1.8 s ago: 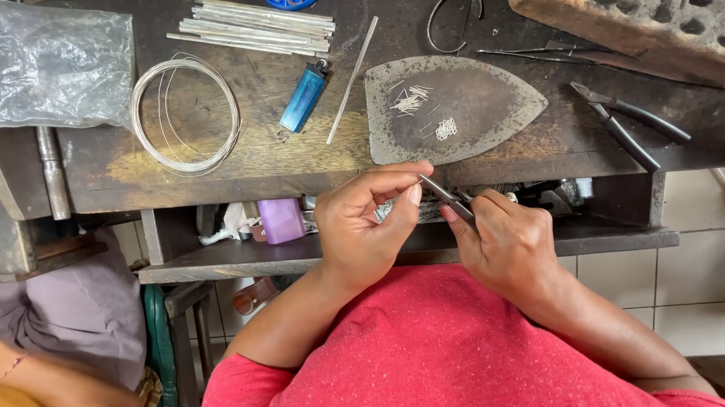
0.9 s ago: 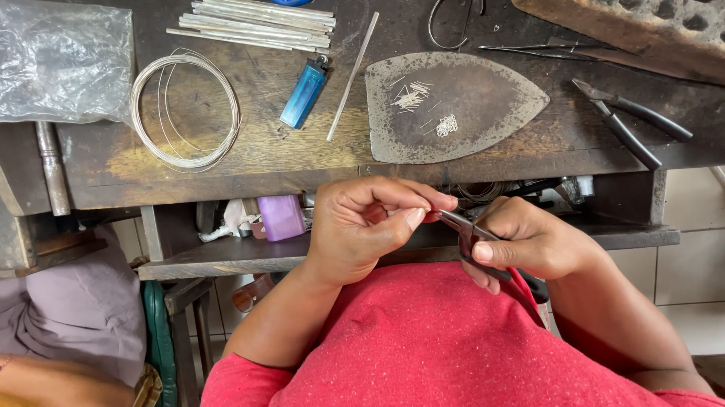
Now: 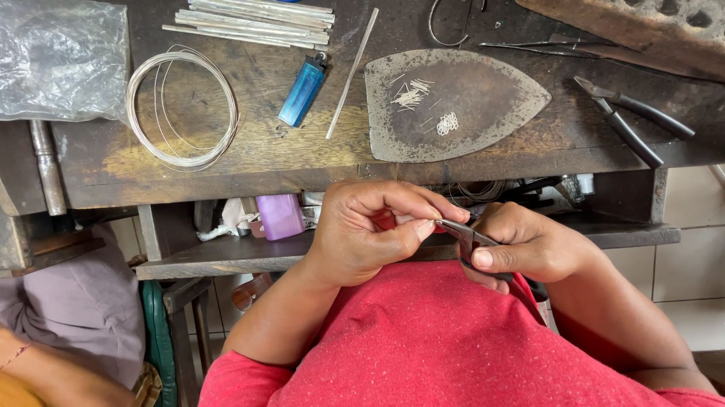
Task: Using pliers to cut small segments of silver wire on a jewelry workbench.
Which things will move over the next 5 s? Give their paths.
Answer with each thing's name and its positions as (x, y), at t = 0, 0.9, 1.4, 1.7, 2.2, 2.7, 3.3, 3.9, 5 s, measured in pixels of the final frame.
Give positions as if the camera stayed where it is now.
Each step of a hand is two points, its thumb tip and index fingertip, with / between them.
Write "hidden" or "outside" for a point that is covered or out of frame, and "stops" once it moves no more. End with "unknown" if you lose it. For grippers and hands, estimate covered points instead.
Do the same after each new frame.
dark needle-nose pliers: (484, 245) (464, 236) (466, 228) (468, 215) (471, 208) (470, 205) (470, 203) (470, 206) (500, 145)
small silver wire piece: (435, 222) (436, 210) (425, 195) (428, 183) (427, 184) (425, 180) (427, 178) (428, 172) hidden
left hand: (442, 229)/(440, 217) (433, 218)/(433, 206) (423, 200)/(422, 191) (429, 194)/(423, 184) (418, 196)/(428, 184) (423, 189)/(430, 182) (426, 188)/(429, 180) (413, 190)/(424, 172) (361, 155)/(368, 156)
right hand: (465, 259)/(496, 287) (441, 248)/(445, 273) (445, 238)/(449, 260) (453, 216)/(474, 232) (455, 205)/(483, 226) (454, 199)/(482, 221) (454, 202)/(483, 224) (456, 204)/(482, 227) (477, 155)/(481, 208)

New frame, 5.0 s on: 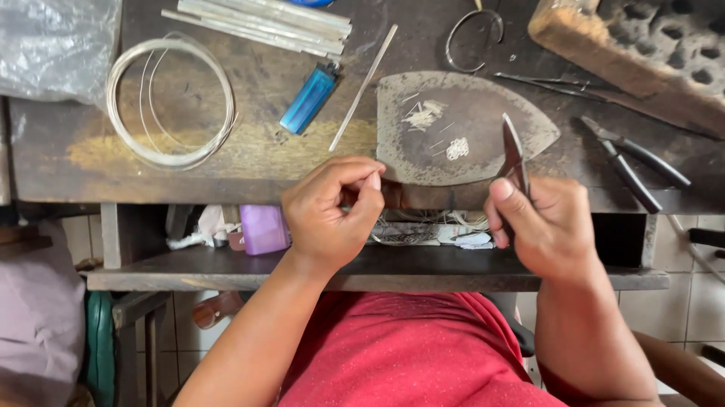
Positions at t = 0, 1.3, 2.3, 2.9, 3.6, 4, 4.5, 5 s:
dark needle-nose pliers: (518, 173) (459, 255) (452, 256) (453, 257) (458, 255) (455, 258) (465, 295) (465, 298)
small silver wire piece: hidden hidden (410, 222) (415, 224) (421, 223) (419, 228) (436, 298) (436, 302)
left hand: (371, 168)/(379, 171) (403, 221)/(404, 210) (403, 229)/(406, 234) (402, 238)/(408, 224) (411, 235)/(417, 222) (412, 240)/(415, 226) (431, 332)/(436, 286) (434, 328)/(435, 308)
right hand: (494, 181)/(491, 238) (441, 252)/(464, 273) (436, 255)/(456, 272) (435, 250)/(458, 266) (440, 246)/(464, 264) (438, 250)/(460, 267) (444, 293)/(455, 291) (433, 293)/(453, 291)

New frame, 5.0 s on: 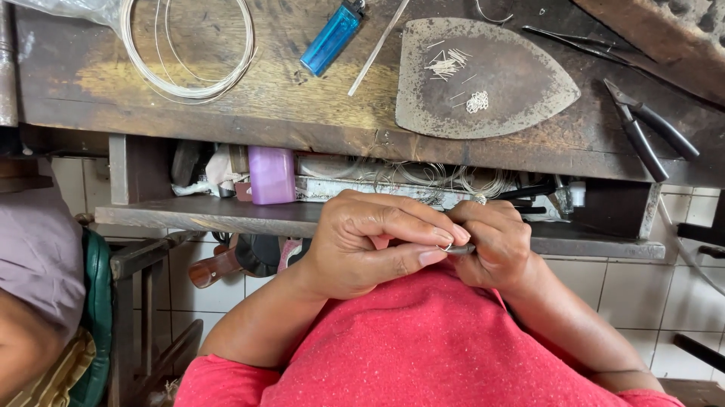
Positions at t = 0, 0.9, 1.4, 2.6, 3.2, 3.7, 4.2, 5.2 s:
dark needle-nose pliers: (471, 249) (472, 242) (474, 242) (471, 238) (471, 239) (471, 250) (470, 254) (463, 215)
small silver wire piece: (446, 245) (446, 233) (448, 234) (444, 224) (445, 225) (443, 236) (441, 243) (416, 185)
left hand: (448, 259)/(451, 239) (448, 246)/(449, 230) (449, 243)/(451, 227) (446, 238)/(446, 225) (445, 234)/(447, 218) (439, 248)/(441, 226) (440, 252)/(450, 229) (406, 184)/(422, 182)
right hand: (441, 241)/(459, 245) (443, 225)/(463, 239) (448, 224)/(466, 242) (447, 224)/(461, 237) (445, 229)/(463, 239) (444, 248)/(459, 242) (445, 255)/(446, 244) (444, 214)/(485, 232)

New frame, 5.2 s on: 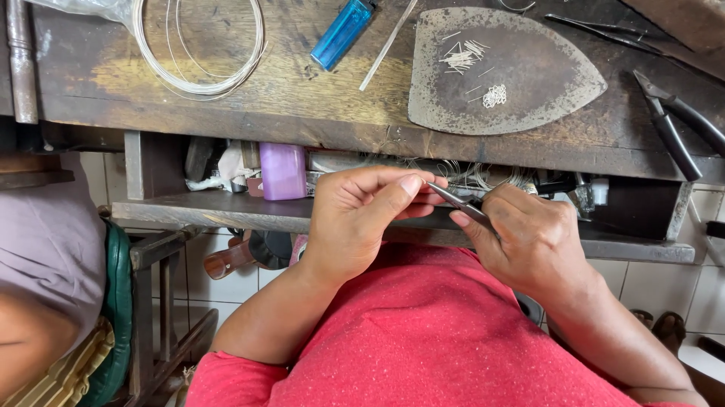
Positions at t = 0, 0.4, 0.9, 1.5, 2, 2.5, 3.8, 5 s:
dark needle-nose pliers: (476, 214) (476, 219) (478, 233) (478, 243) (477, 243) (477, 243) (483, 245) (479, 222)
small silver wire piece: (427, 182) (431, 187) (432, 198) (439, 208) (442, 211) (443, 213) (450, 221) (437, 184)
left hand: (416, 182)/(434, 180) (431, 198)/(433, 167) (426, 200)/(431, 192) (434, 212)/(441, 209) (437, 214)/(447, 212) (437, 211)/(451, 214) (432, 228)/(447, 219) (429, 189)/(436, 187)
right hand: (457, 212)/(499, 232) (460, 222)/(496, 239) (456, 242)/(493, 252) (462, 256)/(467, 280) (462, 258)/(462, 285) (464, 258)/(475, 288) (460, 252)/(481, 272) (464, 225)/(494, 243)

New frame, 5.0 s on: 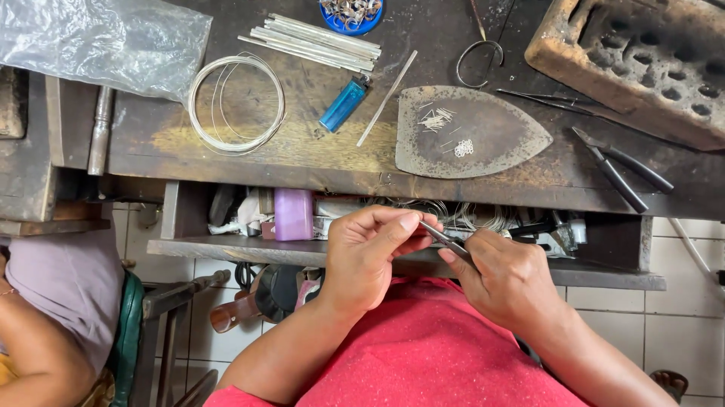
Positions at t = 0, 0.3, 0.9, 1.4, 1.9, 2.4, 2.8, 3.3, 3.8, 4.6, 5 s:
small silver wire piece: (420, 218) (419, 220) (417, 224) (423, 225) (416, 224) (419, 235) (417, 234) (416, 239) (415, 247) (414, 239) (414, 217)
left hand: (413, 220)/(418, 219) (412, 225)/(421, 217) (411, 232)/(419, 219) (421, 236)/(414, 208) (409, 230)/(417, 216) (407, 226)/(412, 233) (410, 228)/(412, 234) (408, 231)/(419, 233) (408, 240)/(410, 250) (407, 233)/(408, 245) (408, 208)/(418, 214)
right hand: (446, 253)/(475, 269) (449, 255)/(477, 274) (447, 254)/(476, 273) (450, 257)/(475, 276) (447, 259)/(474, 277) (455, 255)/(500, 263) (453, 254)/(496, 261) (458, 256)/(500, 260) (466, 257)/(507, 256) (461, 256)/(506, 255) (450, 250)/(487, 264)

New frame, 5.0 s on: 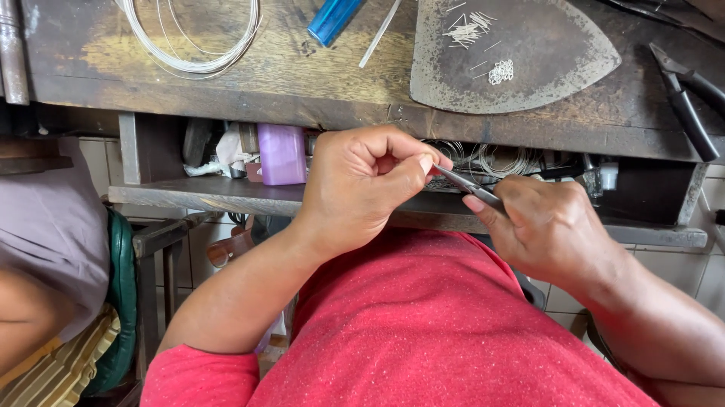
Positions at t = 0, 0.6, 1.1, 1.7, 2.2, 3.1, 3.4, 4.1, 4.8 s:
dark needle-nose pliers: (488, 197) (493, 213) (498, 215) (499, 194) (498, 198) (484, 195) stops
small silver wire piece: (434, 165) (443, 177) (437, 186) (430, 188) (431, 191) (430, 159) (431, 162) (426, 184) (426, 171)
left hand: (431, 157)/(443, 165) (427, 174)/(449, 165) (431, 172)/(431, 182) (424, 183)/(420, 192) (421, 187)/(416, 202) (427, 154)/(433, 163) (413, 153)/(435, 159) (419, 181)/(418, 194) (427, 162)/(430, 173)
right hand: (473, 204)/(514, 221) (473, 225)/(510, 247) (480, 229)/(525, 232) (496, 199)/(547, 195) (500, 197)/(554, 201) (470, 205)/(511, 221) (469, 207)/(508, 222) (477, 207)/(530, 215) (469, 209)/(512, 221)

